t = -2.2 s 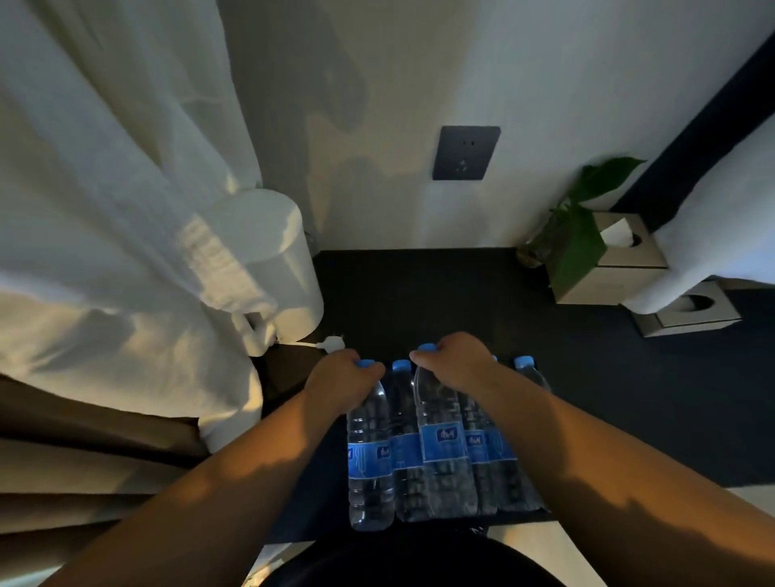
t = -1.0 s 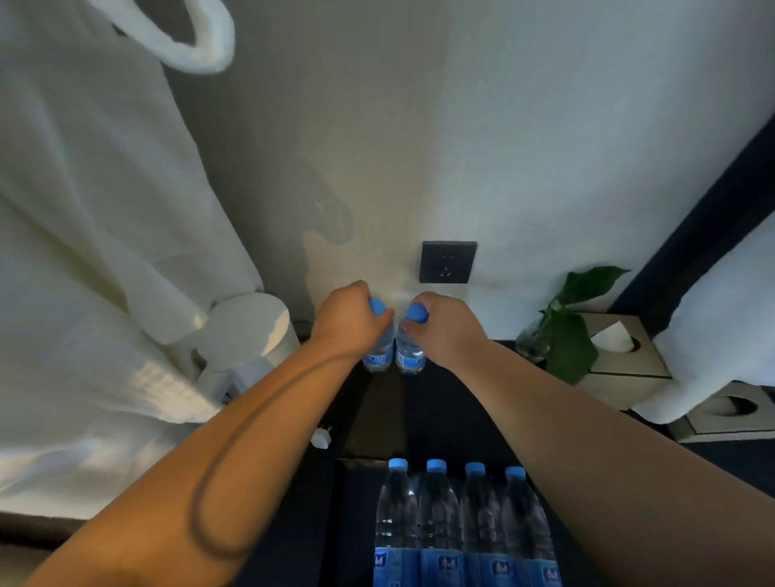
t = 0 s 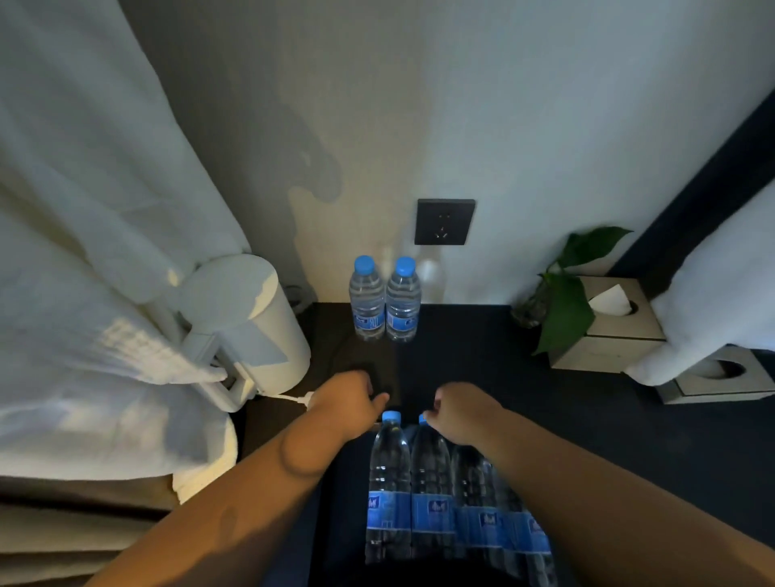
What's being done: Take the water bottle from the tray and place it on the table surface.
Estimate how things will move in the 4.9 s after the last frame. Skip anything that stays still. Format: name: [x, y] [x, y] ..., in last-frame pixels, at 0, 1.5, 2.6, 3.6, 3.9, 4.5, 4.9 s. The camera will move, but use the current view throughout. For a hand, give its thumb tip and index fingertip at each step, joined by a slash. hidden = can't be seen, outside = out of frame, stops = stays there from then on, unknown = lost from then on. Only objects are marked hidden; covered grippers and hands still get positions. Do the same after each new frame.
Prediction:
clear water bottle with blue cap and label: [389, 494] [388, 388] [358, 338] stops
clear water bottle with blue cap and label: [431, 496] [447, 400] [436, 313] stops
clear water bottle with blue cap and label: [477, 508] [477, 508] [477, 508] [477, 508] [455, 523] [429, 461] [410, 383]
clear water bottle with blue cap and label: [524, 528] [524, 528] [524, 528] [524, 528] [505, 529] [479, 470] [453, 387]
left hand: [387, 392]/[369, 394] [390, 348]/[372, 362] [361, 306]/[348, 306] [458, 439]/[430, 468] [470, 441]/[449, 458] [445, 395]/[421, 407] [419, 346]/[405, 358]
right hand: [424, 409]/[440, 411] [441, 340]/[456, 340] [441, 278]/[451, 273] [474, 434]/[499, 439] [474, 437]/[495, 453] [467, 405]/[485, 403] [452, 348]/[469, 348]

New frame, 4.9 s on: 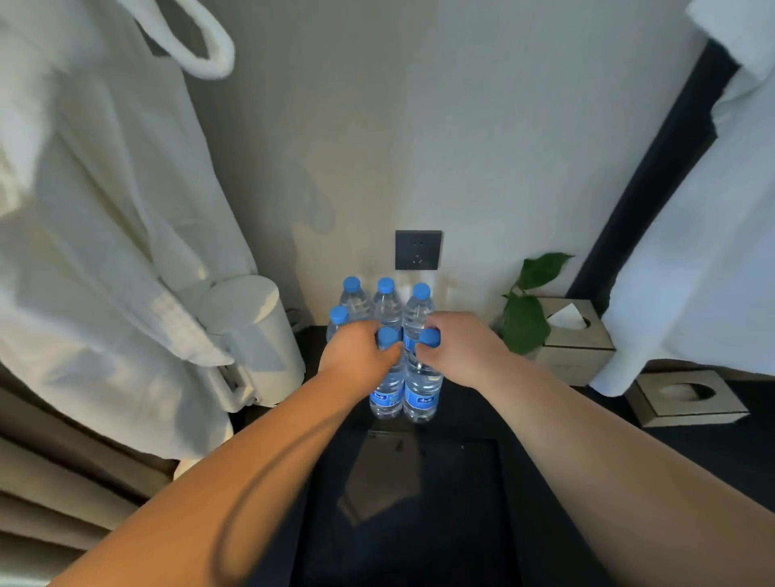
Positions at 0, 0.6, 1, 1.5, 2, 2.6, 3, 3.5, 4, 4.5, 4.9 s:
clear water bottle with blue cap and label: [387, 380] [385, 362] [383, 355] stops
clear water bottle with blue cap and label: [423, 382] [415, 365] stops
left hand: [394, 345]/[381, 354] [387, 328]/[382, 330] [359, 271]/[353, 266] [357, 289]/[355, 281] [343, 292]/[362, 280] [354, 281]/[357, 276] [354, 286]/[349, 287] [354, 282]/[351, 280] [354, 284]/[351, 284] [354, 283]/[352, 281] [354, 282]/[351, 277]
right hand: [420, 346]/[434, 346] [412, 333]/[421, 322] [402, 282]/[409, 275] [384, 288]/[389, 289] [390, 288]/[392, 288] [389, 290]/[393, 288] [384, 288]/[392, 287] [376, 285]/[395, 286] [380, 284]/[392, 284] [387, 288]/[389, 279] [375, 285]/[393, 281]

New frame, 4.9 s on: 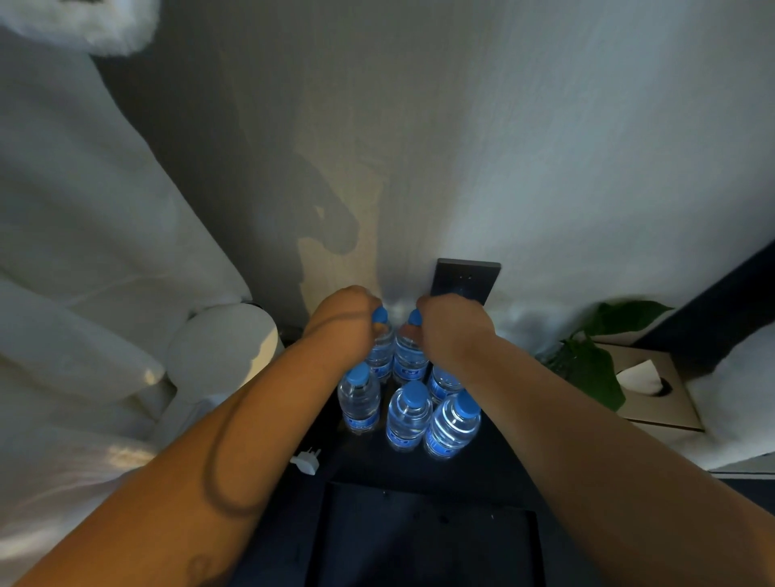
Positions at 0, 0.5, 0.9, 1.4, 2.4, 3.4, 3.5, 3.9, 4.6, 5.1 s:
clear water bottle with blue cap and label: [443, 381] [443, 381] [443, 381] [443, 381] [443, 381] [459, 363] stops
left hand: [378, 320]/[374, 309] [378, 318]/[372, 312] [381, 319]/[374, 313] [384, 322]/[377, 313] [386, 323]/[373, 313] [409, 343]/[419, 313] [409, 342]/[418, 311] [405, 342]/[418, 311] stops
right hand: [404, 323]/[427, 321] [408, 325]/[426, 323] [406, 329]/[427, 327] [406, 330]/[429, 328] [407, 327]/[428, 324] [457, 329]/[466, 321] [459, 328]/[466, 321] [458, 331]/[467, 319] [468, 335]/[460, 324] [470, 337]/[461, 327]

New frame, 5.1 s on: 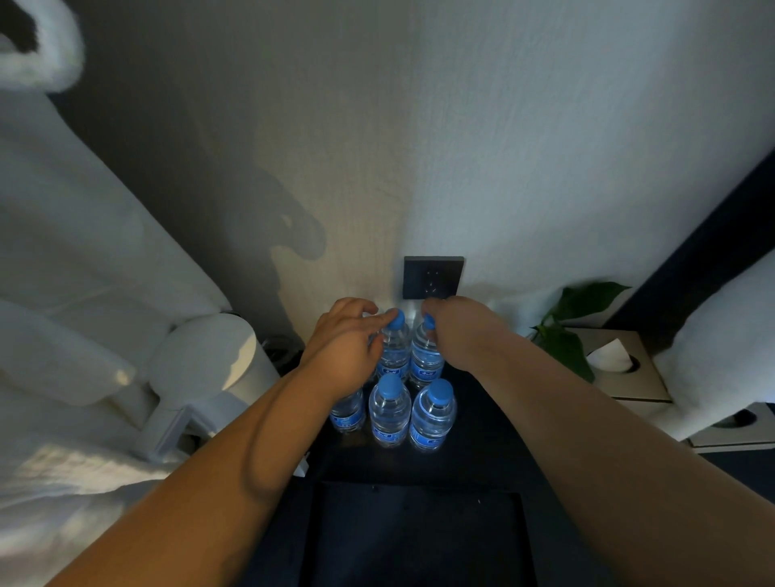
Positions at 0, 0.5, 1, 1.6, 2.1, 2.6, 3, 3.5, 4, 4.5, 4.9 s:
clear water bottle with blue cap and label: [348, 409] [348, 409] [344, 400] [346, 407] [347, 403] [346, 399] [343, 401] [343, 403] [343, 404] [350, 442] [350, 442]
clear water bottle with blue cap and label: [390, 410] [390, 410] [387, 416] [387, 410] [387, 399] [386, 395] stops
left hand: [376, 335]/[391, 306] [357, 347]/[359, 318] [344, 382]/[340, 370] [341, 381]/[340, 370] [341, 370]/[339, 362] [341, 367]/[339, 357] [342, 365]/[340, 355] [342, 363]/[340, 353] [346, 362]/[342, 356] [372, 380]/[383, 336] [381, 393]/[393, 345]
right hand: [442, 329]/[434, 320] [415, 325]/[433, 300] [371, 392]/[386, 374] [377, 383]/[389, 365] [387, 372]/[388, 360] [383, 365]/[393, 346] [378, 359]/[396, 351] [381, 359]/[390, 342] [385, 356]/[392, 334] [412, 393]/[439, 373] [426, 382]/[434, 367]

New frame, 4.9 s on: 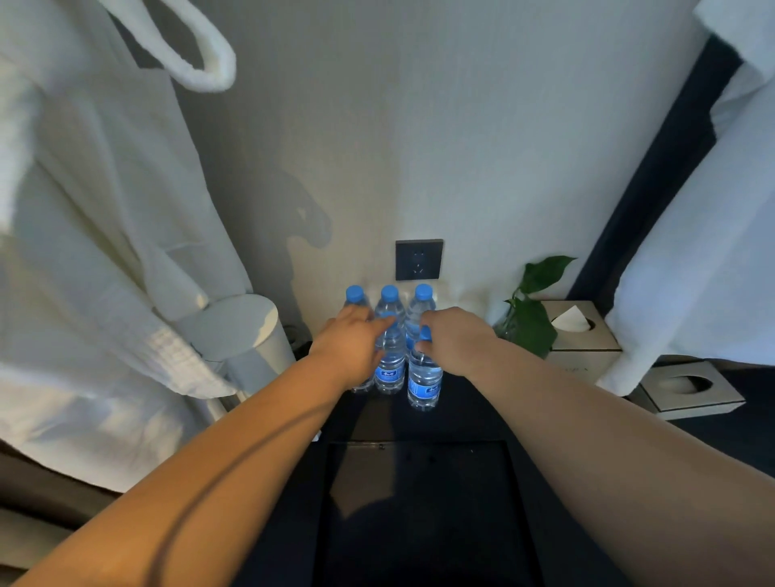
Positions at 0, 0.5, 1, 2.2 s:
clear water bottle with blue cap and label: [425, 372] [423, 359] stops
left hand: [383, 348]/[391, 311] [373, 349]/[389, 309] [366, 349]/[391, 310] [385, 325]/[384, 316]
right hand: [419, 338]/[425, 328] [430, 327]/[424, 311] [422, 322]/[425, 304] [424, 319]/[423, 300]

